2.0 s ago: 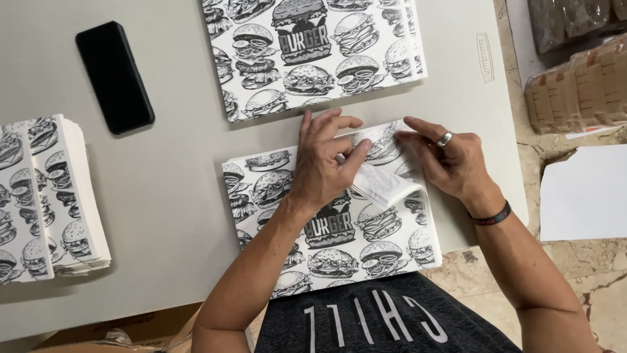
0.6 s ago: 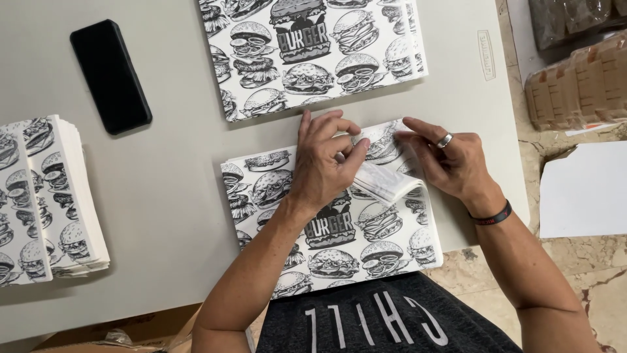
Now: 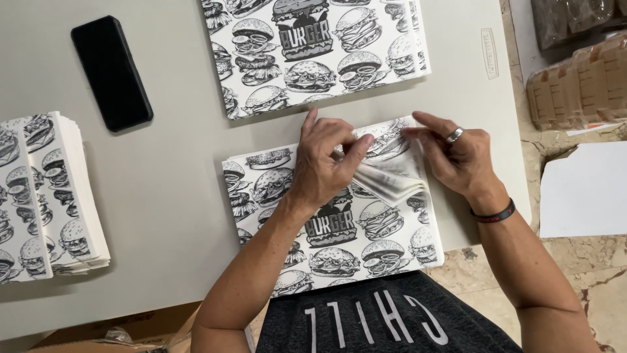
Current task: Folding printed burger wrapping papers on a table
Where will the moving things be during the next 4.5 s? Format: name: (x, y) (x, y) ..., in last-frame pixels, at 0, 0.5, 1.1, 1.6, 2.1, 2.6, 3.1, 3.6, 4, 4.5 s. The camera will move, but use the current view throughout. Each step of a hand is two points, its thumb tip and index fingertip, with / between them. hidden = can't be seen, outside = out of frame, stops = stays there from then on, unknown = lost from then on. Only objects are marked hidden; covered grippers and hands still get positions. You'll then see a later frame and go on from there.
right hand: (420, 133)/(410, 114) (415, 138)/(404, 117) (409, 146)/(414, 145) (420, 145)/(415, 148) (417, 137)/(408, 118) (428, 131)/(421, 114) (414, 138)/(402, 120) (418, 136)/(404, 117) (409, 141)/(396, 121) (410, 140)/(397, 119)

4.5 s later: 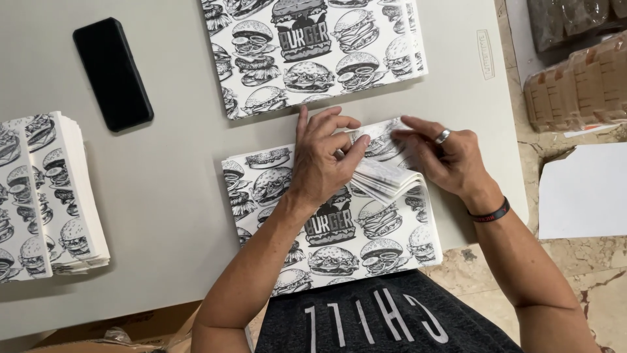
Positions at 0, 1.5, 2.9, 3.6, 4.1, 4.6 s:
right hand: (408, 139)/(395, 118) (427, 132)/(419, 116) (407, 137)/(395, 116) (423, 136)/(410, 115) (432, 129)/(424, 109) (410, 139)/(399, 116)

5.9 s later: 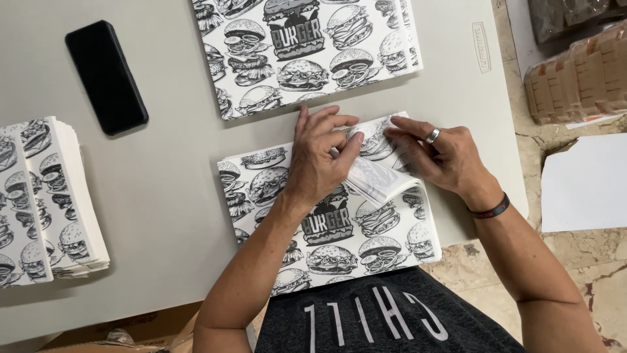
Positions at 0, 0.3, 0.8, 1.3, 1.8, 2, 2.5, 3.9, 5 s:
left hand: (363, 137)/(344, 159) (363, 137)/(342, 160) (362, 153)/(358, 142) (360, 157)/(371, 151) (344, 134)/(348, 163) (352, 140)/(346, 165) (373, 160)/(357, 166) (370, 153)/(352, 163) (374, 150)/(356, 149)
right hand: (401, 140)/(388, 119) (411, 133)/(401, 110) (394, 182)/(394, 164) (401, 167)/(390, 155) (420, 131)/(409, 117) (420, 130)/(405, 116) (421, 127)/(408, 114) (404, 137)/(389, 120) (423, 128)/(414, 108)

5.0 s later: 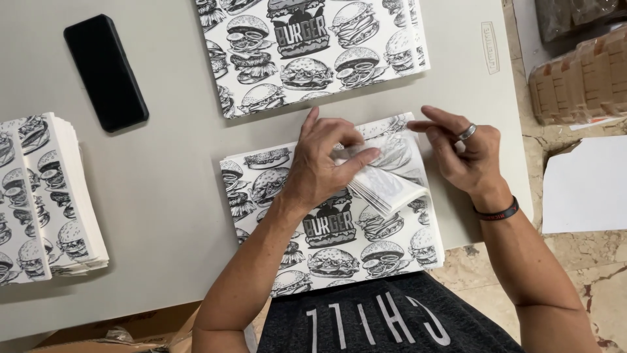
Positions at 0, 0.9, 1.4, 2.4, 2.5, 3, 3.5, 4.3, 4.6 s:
left hand: (379, 153)/(360, 151) (370, 149)/(349, 164) (373, 144)/(351, 164) (372, 143)/(348, 163) (369, 143)/(346, 162) (365, 142)/(347, 165) (371, 145)/(344, 165) (373, 152)/(368, 127) (373, 152)/(373, 124)
right hand: (429, 131)/(421, 110) (416, 134)/(405, 114) (420, 132)/(407, 109) (420, 135)/(407, 114) (418, 136)/(404, 115) (418, 133)/(404, 112) (433, 127)/(425, 109) (410, 156)/(409, 118) (403, 156)/(407, 162)

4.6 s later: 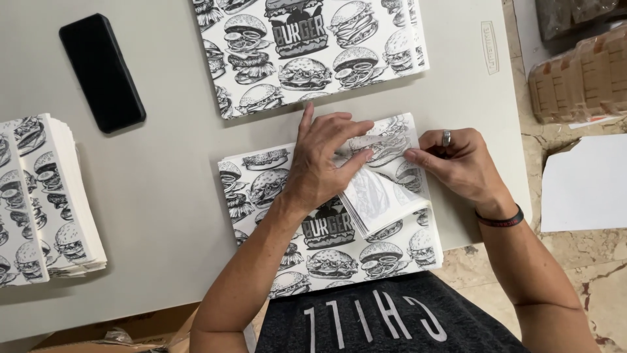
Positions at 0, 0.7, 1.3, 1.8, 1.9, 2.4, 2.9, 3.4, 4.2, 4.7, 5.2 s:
left hand: (373, 154)/(373, 126) (370, 154)/(374, 133) (375, 157)/(380, 144) (374, 162)/(373, 159) (374, 160)/(371, 160) (364, 148)/(348, 162) (374, 148)/(350, 164) (367, 143)/(355, 167) (375, 150)/(359, 143) (372, 148)/(351, 169) (375, 148)/(350, 164)
right hand: (403, 157)/(407, 163) (399, 157)/(404, 163) (397, 165)/(408, 168) (407, 173)/(408, 172) (419, 157)/(407, 154) (425, 132)/(415, 120) (416, 137)/(404, 125) (427, 132)/(418, 120) (435, 128)/(428, 114) (427, 132)/(418, 121) (409, 144)/(395, 130)

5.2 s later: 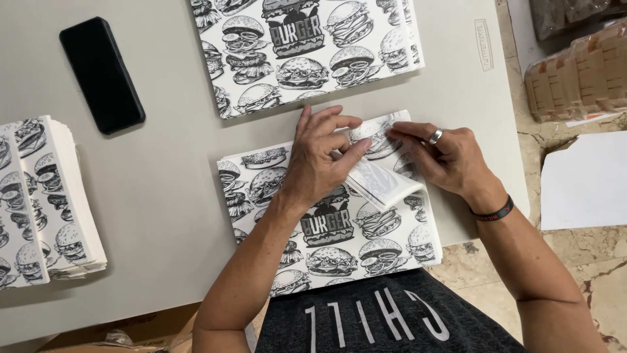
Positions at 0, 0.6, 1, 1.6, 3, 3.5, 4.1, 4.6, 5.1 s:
left hand: (372, 144)/(348, 161) (362, 137)/(348, 162) (364, 142)/(343, 161) (367, 141)/(347, 161) (369, 143)/(349, 160) (370, 142)/(351, 163) (372, 151)/(360, 150) (371, 147)/(350, 164) (374, 150)/(351, 159)
right hand: (405, 140)/(391, 125) (417, 125)/(409, 108) (414, 131)/(403, 115) (408, 138)/(395, 122) (415, 121)/(401, 106) (416, 128)/(399, 114) (423, 120)/(413, 107) (418, 123)/(403, 108) (422, 124)/(408, 111)

